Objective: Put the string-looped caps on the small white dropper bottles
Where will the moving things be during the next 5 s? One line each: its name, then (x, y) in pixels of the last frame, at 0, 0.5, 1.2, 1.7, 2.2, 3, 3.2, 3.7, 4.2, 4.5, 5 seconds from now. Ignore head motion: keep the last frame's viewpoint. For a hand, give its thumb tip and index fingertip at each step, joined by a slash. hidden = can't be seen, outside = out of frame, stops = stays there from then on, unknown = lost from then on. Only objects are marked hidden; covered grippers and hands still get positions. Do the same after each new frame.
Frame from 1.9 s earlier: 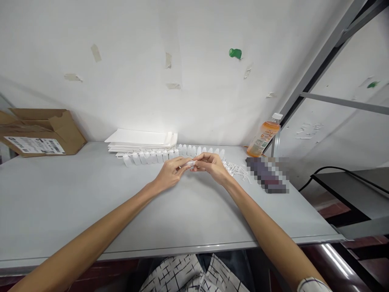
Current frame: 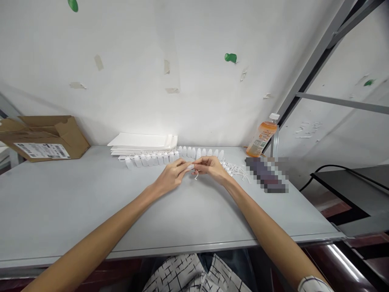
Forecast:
small white bottle cap: hidden hidden hidden (220, 167) (196, 163) (194, 171) stops
left hand: (189, 169)/(196, 167) (189, 167)/(193, 163) (188, 164)/(188, 160) (188, 163)/(188, 167) (194, 169)/(193, 173) (199, 176)/(200, 169) (199, 177)/(200, 167) (198, 178)/(197, 163) (197, 176)/(195, 162) (197, 176)/(195, 162) (197, 177)/(198, 166)
right hand: (193, 166)/(194, 166) (194, 159)/(192, 162) (211, 155)/(209, 157) (222, 164)/(220, 167) (198, 159)/(199, 162) (194, 171)/(194, 171) (193, 169)/(198, 174) (192, 164)/(200, 175) (194, 172)/(195, 174) (194, 173)/(193, 171) (197, 174)/(193, 172)

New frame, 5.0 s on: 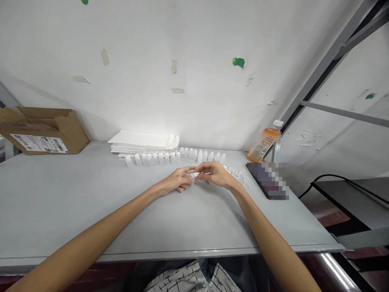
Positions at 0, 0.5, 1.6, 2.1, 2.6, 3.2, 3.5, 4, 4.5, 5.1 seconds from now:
small white dropper bottle: (189, 176) (189, 176) (188, 176) (188, 176) (189, 175) (190, 175) (190, 174) (190, 174) (186, 167) (186, 170)
small white bottle cap: (194, 174) (194, 174) (194, 174) (194, 174) (194, 174) hidden hidden hidden (187, 158) (187, 162)
left hand: (198, 180)/(199, 168) (199, 182)/(197, 165) (198, 183)/(198, 165) (199, 180)/(201, 169) (199, 179)/(192, 183) (200, 179)/(197, 179) (201, 178)/(198, 181) (199, 177)/(197, 179) (190, 158)/(189, 168) (194, 163)/(190, 166)
right hand: (199, 177)/(194, 175) (193, 169)/(203, 181) (192, 173)/(202, 180) (192, 170)/(199, 179) (193, 167)/(205, 176) (191, 168)/(205, 178) (191, 168)/(205, 177) (192, 167)/(205, 176) (193, 165)/(198, 171) (193, 176)/(193, 178)

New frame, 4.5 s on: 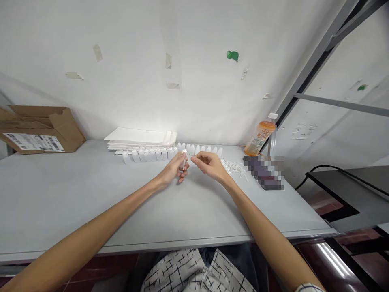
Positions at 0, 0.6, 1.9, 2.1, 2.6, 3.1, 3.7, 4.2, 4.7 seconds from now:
small white dropper bottle: (183, 161) (184, 163) (189, 164) (189, 163) (190, 164) (190, 164) (191, 165) (190, 167) (191, 168)
short white string: hidden (196, 167) (196, 158) (195, 158) (196, 157) (195, 157) (195, 158) (196, 167) (196, 167)
small white bottle cap: (184, 152) (185, 156) (194, 162) (194, 162) (194, 162) (194, 163) (195, 164) stops
left hand: (187, 151)/(187, 162) (191, 157)/(187, 160) (191, 164)/(194, 161) (191, 163)/(194, 162) (191, 164)/(193, 163) (191, 164)/(193, 164) (191, 165)/(194, 164) (192, 166)/(195, 166) (191, 168)/(193, 170)
right hand: (190, 157)/(195, 164) (190, 169)/(191, 171) (197, 159)/(196, 156) (197, 159)/(196, 155) (197, 159)/(196, 155) (197, 159)/(197, 155) (198, 160)/(197, 156) (199, 163)/(196, 162) (197, 165)/(195, 165)

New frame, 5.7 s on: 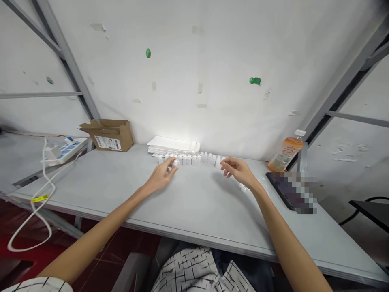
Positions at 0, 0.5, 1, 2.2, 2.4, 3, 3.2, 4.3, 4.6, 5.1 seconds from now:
small white dropper bottle: (174, 165) (155, 167) (157, 165) stops
small white bottle cap: (176, 162) (154, 163) (157, 160) stops
small white dropper bottle: (218, 161) (218, 161) (218, 161) (204, 172) (205, 175) stops
short white string: hidden hidden hidden hidden hidden (249, 175) (250, 171) (215, 168) (215, 169) (215, 173)
left hand: (178, 167)/(177, 161) (160, 168)/(157, 165) (159, 171)/(152, 161) (206, 174)/(207, 170) (206, 176)/(207, 173) (207, 178)/(208, 174) (208, 178)/(208, 174) (209, 175)/(211, 172) (210, 176)/(212, 174) (209, 178)/(211, 177)
right hand: (221, 163)/(221, 167) (218, 167)/(222, 176) (222, 167)/(222, 171) (239, 160)/(236, 159) (253, 170)/(250, 170) (253, 176)/(250, 175) (253, 168)/(252, 168) (212, 170)/(211, 169) (211, 171)/(210, 170) (209, 174)/(209, 174)

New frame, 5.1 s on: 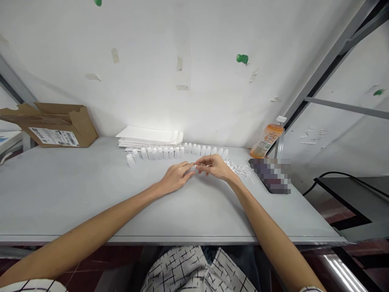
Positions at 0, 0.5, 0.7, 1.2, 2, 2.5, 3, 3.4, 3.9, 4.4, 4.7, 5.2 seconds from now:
small white dropper bottle: (191, 169) (193, 168) (193, 168) (191, 164) (191, 165) (190, 160) (191, 163) (191, 164) (191, 160) (190, 162) (191, 165) (192, 166)
short white string: (201, 165) (202, 167) (201, 166) (197, 162) (196, 165) (197, 159) (200, 162) (195, 169) (195, 169) (195, 172) (196, 173) (198, 174)
left hand: (194, 171)/(196, 169) (197, 169)/(198, 172) (195, 167)/(197, 174) (194, 166)/(196, 161) (191, 166)/(198, 162) (192, 161)/(195, 157) (194, 164)/(196, 162) (191, 166)/(197, 162) (193, 162)/(195, 159) (193, 164)/(195, 163) (192, 166)/(195, 164) (186, 167)/(197, 165)
right hand: (194, 168)/(194, 167) (196, 167)/(193, 167) (195, 169)/(194, 170) (194, 162)/(195, 162) (195, 163)/(197, 164) (195, 159)/(197, 159) (195, 163)/(194, 162) (195, 163)/(197, 162) (195, 160)/(194, 158) (193, 163)/(193, 164) (193, 164)/(194, 165) (195, 166)/(198, 166)

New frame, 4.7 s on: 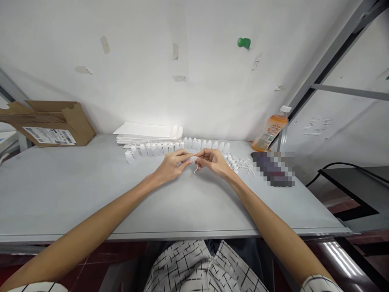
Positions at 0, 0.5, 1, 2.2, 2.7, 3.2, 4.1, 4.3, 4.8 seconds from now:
small white bottle cap: hidden hidden hidden (198, 156) (195, 161) (195, 163) (196, 161) (195, 163) (195, 164)
left hand: (192, 161)/(196, 159) (187, 163)/(198, 160) (192, 160)/(195, 157) (195, 158)/(196, 160) (199, 163)/(196, 165) (199, 167)/(197, 169) (197, 166)/(195, 169) (197, 166)/(195, 168) (198, 168)/(198, 167)
right hand: (194, 159)/(195, 160) (196, 161)/(198, 161) (201, 150)/(200, 153) (199, 155)/(200, 158) (194, 161)/(193, 161) (193, 159)/(196, 164) (194, 162)/(196, 162) (193, 158)/(201, 168) (191, 158)/(197, 167)

